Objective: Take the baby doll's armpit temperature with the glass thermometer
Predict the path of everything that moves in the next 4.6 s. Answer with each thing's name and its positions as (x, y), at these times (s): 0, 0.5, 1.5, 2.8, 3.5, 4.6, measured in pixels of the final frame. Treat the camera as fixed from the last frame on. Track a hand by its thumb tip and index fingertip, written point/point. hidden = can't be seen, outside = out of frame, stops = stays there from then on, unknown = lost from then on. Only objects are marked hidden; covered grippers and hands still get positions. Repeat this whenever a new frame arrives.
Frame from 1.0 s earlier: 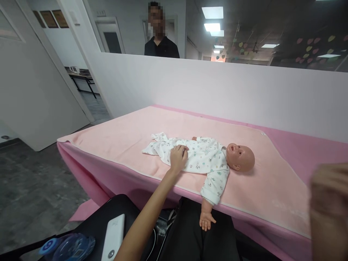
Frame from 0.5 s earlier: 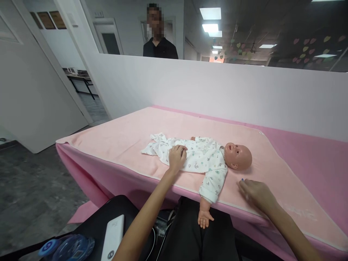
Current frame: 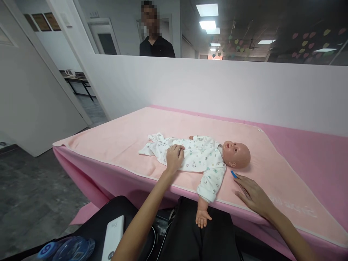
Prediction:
left hand: (181, 150)/(184, 151) (188, 147)/(192, 146) (213, 147)/(214, 150) (200, 142)/(203, 142) (199, 150)/(201, 151) (199, 150)/(202, 150)
right hand: (237, 191)/(233, 178) (230, 178)/(227, 166) (214, 150)/(211, 144) (216, 149)/(212, 145) (203, 152)/(200, 152) (204, 151)/(201, 152)

